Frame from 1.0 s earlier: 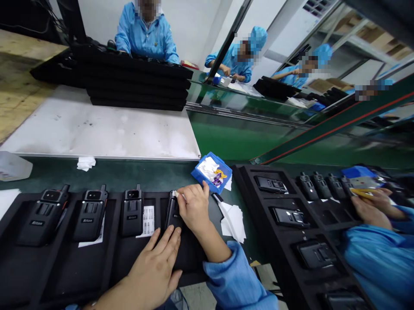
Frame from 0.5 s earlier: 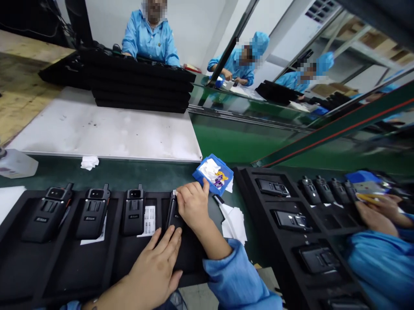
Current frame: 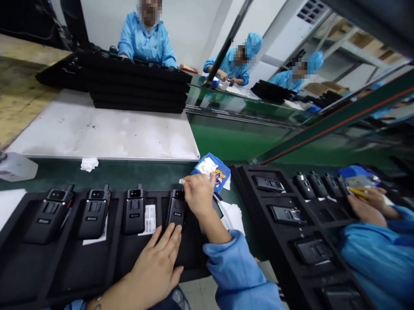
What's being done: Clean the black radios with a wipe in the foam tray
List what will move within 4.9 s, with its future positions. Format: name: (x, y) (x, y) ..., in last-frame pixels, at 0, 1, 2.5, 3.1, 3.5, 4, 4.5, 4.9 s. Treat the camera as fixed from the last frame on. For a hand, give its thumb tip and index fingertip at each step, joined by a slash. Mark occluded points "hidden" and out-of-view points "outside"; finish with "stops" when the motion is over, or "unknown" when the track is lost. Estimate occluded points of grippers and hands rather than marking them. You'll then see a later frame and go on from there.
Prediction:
small crumpled white wipe: (182, 182) (186, 196) (174, 222) (188, 206) (204, 213) (210, 218) stops
left hand: (183, 268)/(184, 238) (177, 264)/(184, 238) (185, 270)/(182, 240) (176, 262)/(181, 237) (174, 259)/(180, 239) (176, 257)/(180, 238) (173, 257)/(180, 241) (181, 273)/(180, 244)
right hand: (188, 185)/(185, 188) (192, 194)/(188, 197) (180, 217)/(175, 218) (195, 210)/(191, 212) (210, 213)/(207, 212) (240, 243)/(233, 238) (218, 185)/(219, 179) (206, 174)/(203, 174)

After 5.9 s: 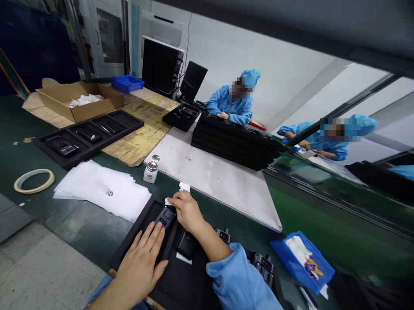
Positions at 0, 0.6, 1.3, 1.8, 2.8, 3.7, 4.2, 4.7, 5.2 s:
folded white wipe: (169, 201) (175, 198) (204, 210) (204, 223) (222, 232) (275, 258) (268, 257) (269, 258) (284, 292)
left hand: (162, 255)/(166, 229) (162, 255)/(167, 229) (167, 268)/(182, 249) (181, 283)/(194, 259) outside/(238, 284) (225, 306)/(242, 283) outside outside outside
right hand: (177, 202)/(167, 201) (184, 199)/(173, 201) (214, 211)/(202, 210) (214, 227)/(203, 229) (235, 233)/(222, 235) (292, 263)/(276, 260) (280, 266)/(263, 260) (283, 265)/(266, 260) (303, 305)/(285, 288)

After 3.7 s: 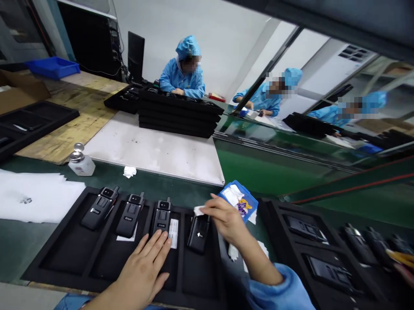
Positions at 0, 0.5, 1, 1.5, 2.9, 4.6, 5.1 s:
folded white wipe: (199, 210) (200, 211) (200, 212) (206, 235) (121, 228) (231, 256) (231, 244)
left hand: (162, 265)/(173, 241) (195, 289)/(204, 253) (195, 289)/(204, 255) (194, 283)/(202, 254) (122, 267)/(127, 244) unknown
right hand: (211, 210)/(198, 212) (209, 215)/(196, 215) (210, 214)/(198, 215) (218, 240)/(205, 231) (130, 228)/(117, 226) (242, 271)/(235, 256) (241, 260)/(233, 243)

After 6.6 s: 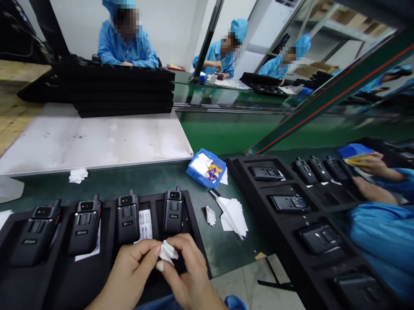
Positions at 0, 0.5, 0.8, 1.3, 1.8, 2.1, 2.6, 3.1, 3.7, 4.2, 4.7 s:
folded white wipe: (168, 251) (156, 286) (138, 301) (81, 304) (8, 255) outside outside outside (184, 226) (176, 200) (176, 199)
left hand: (162, 247)/(169, 252) (153, 275)/(152, 274) (134, 290)/(134, 274) (74, 298)/(84, 265) (35, 293)/(45, 281) (67, 279)/(71, 271) (79, 273)/(83, 266) (53, 286)/(62, 279) (110, 306)/(123, 289) (174, 271)/(179, 242) (174, 270)/(177, 244)
right hand: (165, 261)/(165, 247) (157, 273)/(154, 271) (135, 294)/(137, 283) outside/(77, 303) (16, 255)/outside outside (1, 191)/outside outside (193, 235)/(178, 223) (186, 205)/(170, 199) (185, 205)/(169, 196)

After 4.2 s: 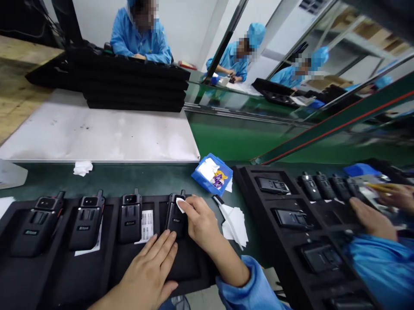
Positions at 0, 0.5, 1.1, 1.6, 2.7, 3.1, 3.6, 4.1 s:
right hand: (190, 210)/(175, 202) (190, 209)/(174, 199) (189, 208)/(175, 201) (189, 207)/(176, 200) (188, 211)/(177, 198) (196, 213)/(185, 201) (183, 210)/(175, 199) (182, 208)/(175, 197)

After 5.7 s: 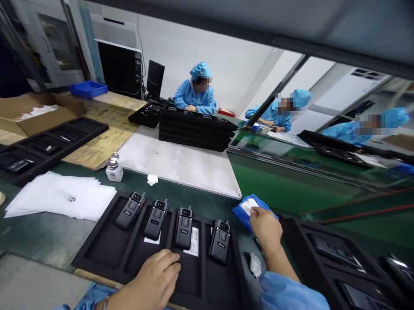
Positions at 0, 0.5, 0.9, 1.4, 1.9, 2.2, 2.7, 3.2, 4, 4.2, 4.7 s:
black handheld radio: (130, 211) (130, 211) (133, 210) (118, 215) (119, 222) (116, 224) stops
black handheld radio: (156, 220) (156, 220) (156, 220) (156, 220) (156, 220) (156, 220) (158, 215) (154, 236) (151, 246) stops
black handheld radio: (184, 228) (184, 228) (184, 228) (184, 228) (184, 228) (184, 228) (184, 228) (184, 228) (184, 224) (184, 224) (183, 251)
left hand: (172, 273)/(183, 266) (173, 267)/(182, 265) (132, 224)/(122, 204) (114, 216)/(121, 216) (112, 220)/(122, 226) (96, 242)/(110, 247) (159, 228)/(156, 202) (147, 232)/(151, 229) (133, 299)/(140, 286) (146, 291)/(151, 280) (190, 225)/(182, 209)
right hand: (256, 211)/(251, 208) (256, 209)/(255, 204) (239, 274)/(241, 261) (224, 278)/(226, 261) (158, 241)/(150, 231) (179, 254)/(172, 243) (193, 268)/(186, 254) (193, 266)/(187, 256) (179, 242)/(188, 221) (176, 238)/(188, 214) (193, 271)/(190, 237)

